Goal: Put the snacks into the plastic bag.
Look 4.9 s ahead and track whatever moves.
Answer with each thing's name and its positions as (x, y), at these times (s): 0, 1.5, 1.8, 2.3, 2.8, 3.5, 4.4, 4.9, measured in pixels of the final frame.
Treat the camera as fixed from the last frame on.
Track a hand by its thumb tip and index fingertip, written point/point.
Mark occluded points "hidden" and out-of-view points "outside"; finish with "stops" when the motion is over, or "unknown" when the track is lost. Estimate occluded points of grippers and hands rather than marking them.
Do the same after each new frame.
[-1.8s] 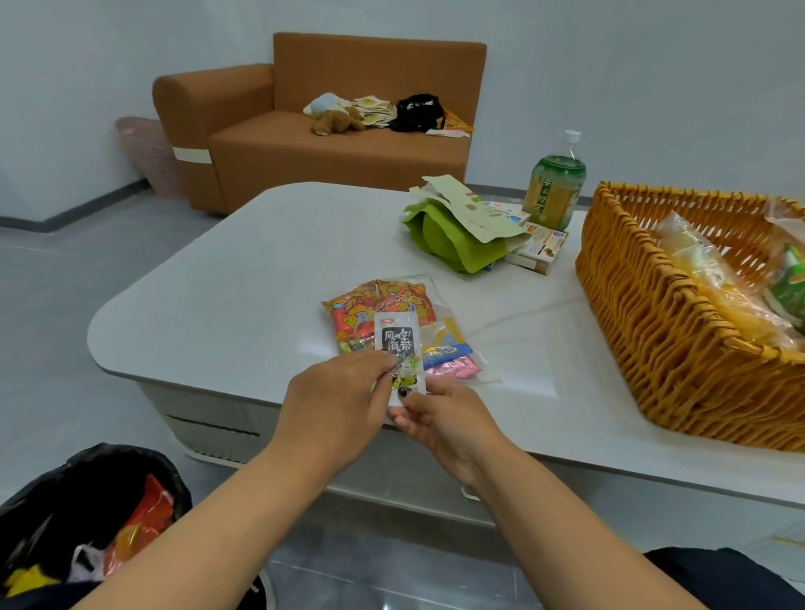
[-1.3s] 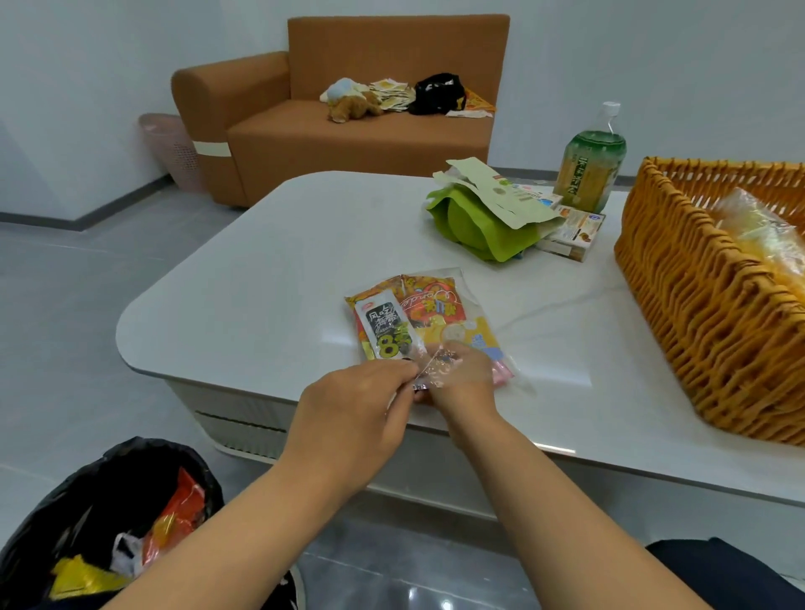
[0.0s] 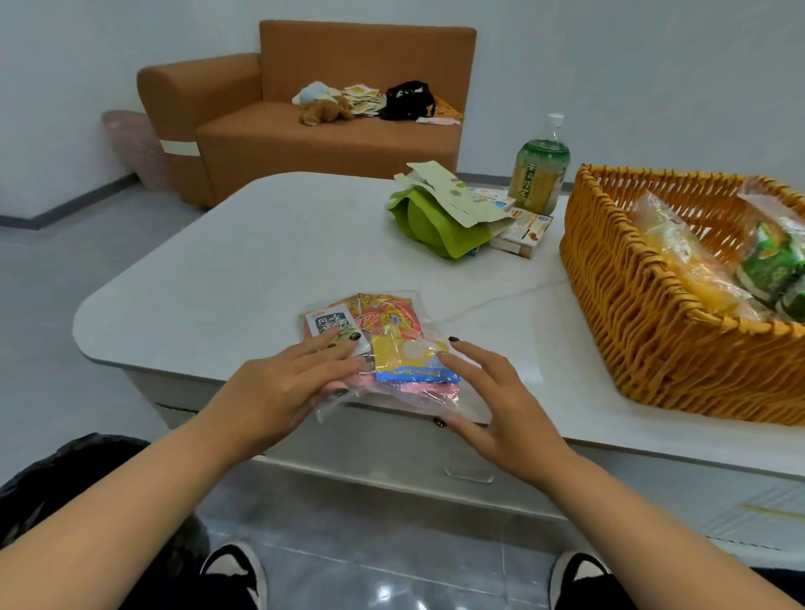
clear plastic bag of red and pink snacks: (387, 352) (435, 351) (437, 351) (437, 355) (438, 360) (442, 357) stops
left hand: (340, 377)/(360, 359) (388, 271)/(392, 283) (388, 282)/(397, 278) (389, 284)/(392, 284) (378, 305)/(386, 290) (404, 303)/(421, 273) (435, 332)/(406, 300) (424, 328)/(390, 299)
right hand: (440, 414)/(440, 352) (482, 278)/(478, 287) (501, 256)/(485, 283) (480, 297)/(484, 286) (482, 307)/(478, 293) (474, 311)/(457, 286) (458, 329)/(474, 301) (466, 305)/(472, 290)

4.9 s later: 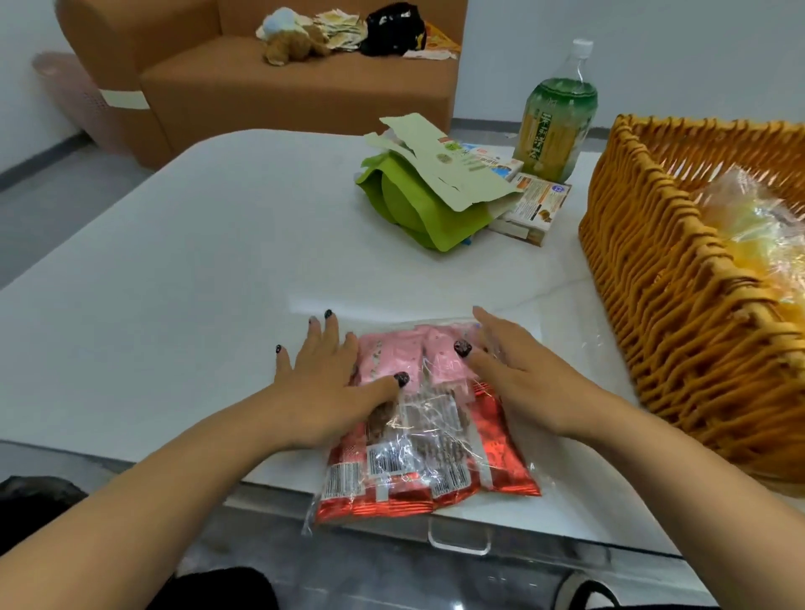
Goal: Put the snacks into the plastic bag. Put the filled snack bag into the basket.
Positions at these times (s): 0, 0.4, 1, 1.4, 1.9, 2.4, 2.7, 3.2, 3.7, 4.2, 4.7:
clear plastic bag of red and pink snacks: (425, 418) (423, 434) (425, 567) hidden hidden hidden outside outside outside stops
left hand: (396, 373)/(354, 320) (349, 387)/(355, 391) (420, 525)/(365, 403) outside/(604, 373) unknown
right hand: (454, 342)/(464, 308) (456, 391)/(498, 360) (509, 476)/(514, 423) unknown

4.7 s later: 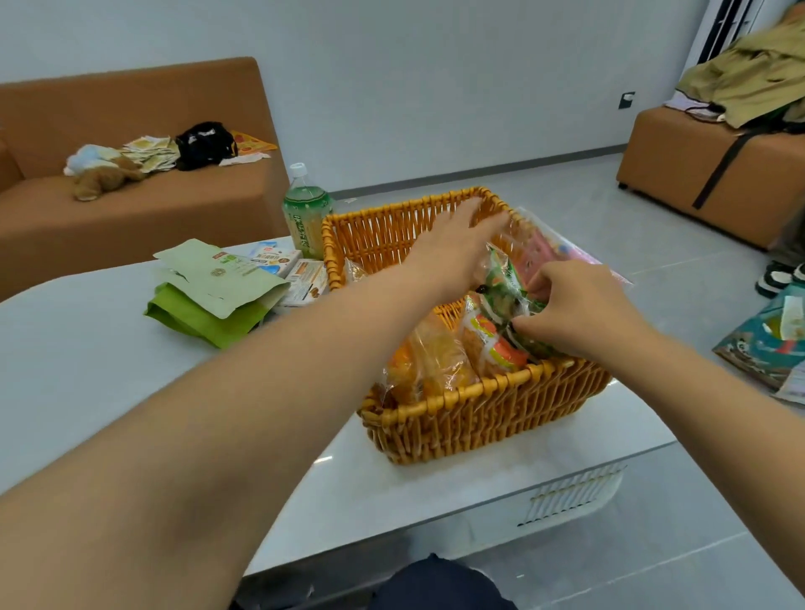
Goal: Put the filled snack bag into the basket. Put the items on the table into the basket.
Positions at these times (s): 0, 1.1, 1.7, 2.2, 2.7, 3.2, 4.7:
clear bag of green snacks: (509, 299) (505, 319) (502, 316) (497, 305) stops
left hand: (471, 278)/(502, 211) (464, 269)/(467, 265) (479, 286)/(502, 265) (389, 270)/(382, 228) (320, 332)/(303, 298) (195, 409)/(183, 356) (110, 256)/(78, 221)
right hand: (514, 316)/(534, 299) (540, 341)/(539, 317) (483, 306)/(521, 297) (415, 323)/(440, 303) (434, 331)/(439, 340) (242, 377)/(242, 302) (208, 284)/(230, 281)

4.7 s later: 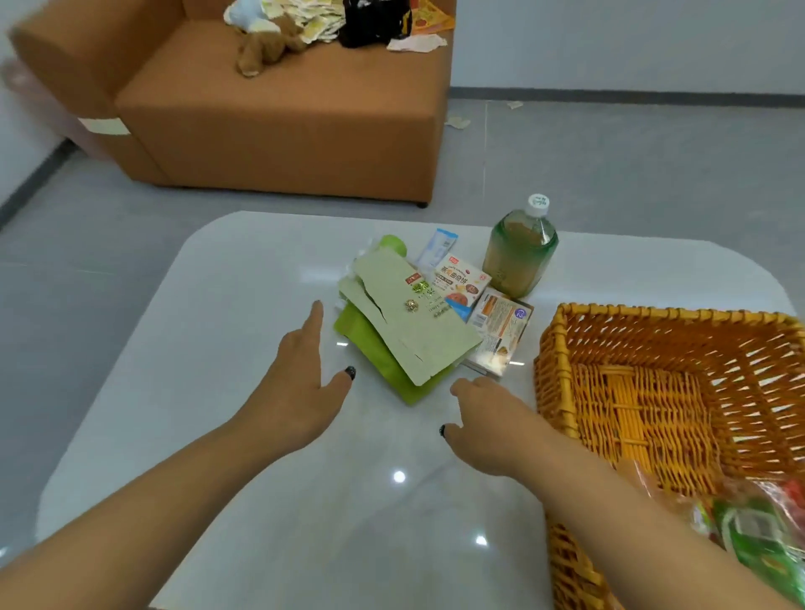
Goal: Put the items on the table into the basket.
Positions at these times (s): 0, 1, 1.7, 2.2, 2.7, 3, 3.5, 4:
green paper pouch: (405, 325) (398, 325) (396, 268) (524, 310) (680, 362) (627, 381) (613, 389) (668, 392)
blue sachet: (458, 309) (458, 309) (458, 309) (458, 309) (458, 309) (458, 309) (458, 309) (442, 328)
left hand: (351, 364)/(317, 296) (375, 310)/(358, 315) (349, 251)/(348, 237) (495, 271)/(478, 253) (613, 377)/(554, 318) (583, 385)/(568, 319) (583, 366)/(545, 321) (482, 322)/(462, 295)
right hand: (440, 420)/(449, 391) (418, 353)/(428, 358) (464, 237)/(466, 222) (550, 281)/(542, 271) (757, 320)/(715, 311) (683, 351)/(619, 325) (659, 362)/(629, 339) (563, 278)/(547, 265)

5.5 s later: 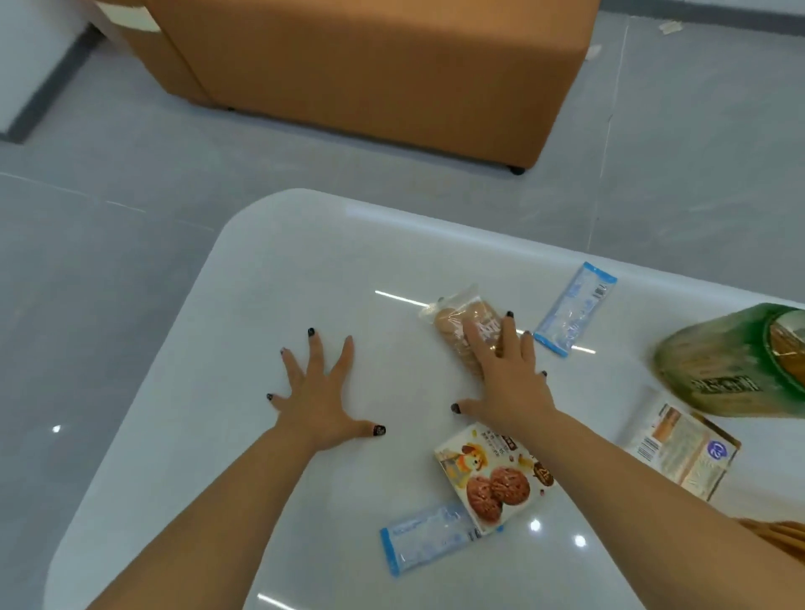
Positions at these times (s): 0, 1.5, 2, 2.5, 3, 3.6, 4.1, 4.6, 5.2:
white cookie box with red logo: (493, 474) (507, 440) (515, 477) (507, 497) stops
left hand: (388, 429)/(349, 337) (532, 527)/(468, 409) (548, 579)/(491, 444) outside/(289, 481) outside outside outside outside outside
right hand: (452, 401)/(472, 316) (566, 449)/(561, 418) (602, 521)/(600, 478) (446, 593)/(469, 512) outside outside outside outside outside

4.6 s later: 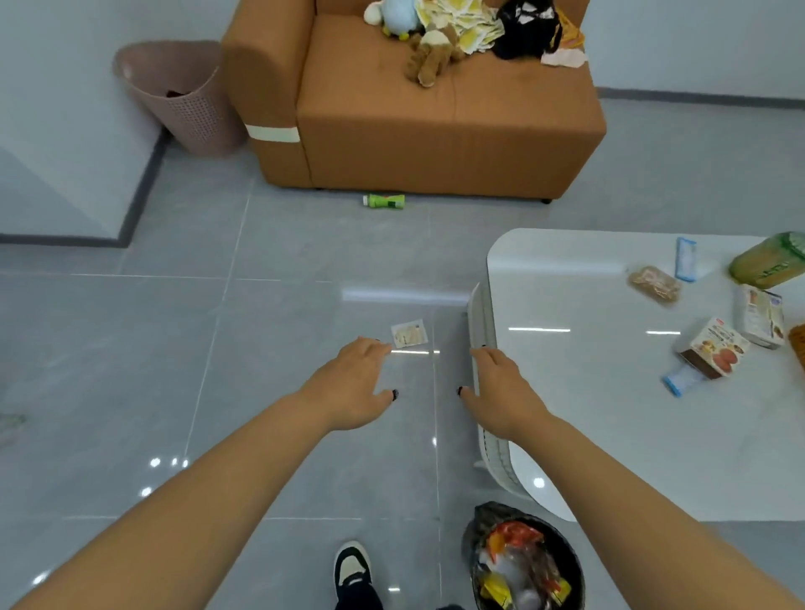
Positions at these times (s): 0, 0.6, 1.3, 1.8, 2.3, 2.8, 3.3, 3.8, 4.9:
small green bottle with white cap: (385, 201) (385, 201) (385, 201) (381, 200) (388, 180) (404, 103) (418, 59) (451, 134) (548, 434)
left hand: (397, 386)/(389, 336) (361, 158)/(354, 140) (368, 173)/(367, 164) (374, 207)/(377, 194) (384, 176)/(385, 167) (400, 90)/(412, 74) (422, 48)/(433, 16) (464, 135)/(468, 87) (567, 443)/(568, 401)
right hand: (461, 386)/(471, 355) (406, 178)/(413, 158) (395, 176)/(398, 169) (391, 203)/(384, 192) (394, 191)/(394, 180) (400, 127)/(401, 115) (406, 86)/(411, 80) (435, 165)/(438, 152) (515, 465)/(545, 441)

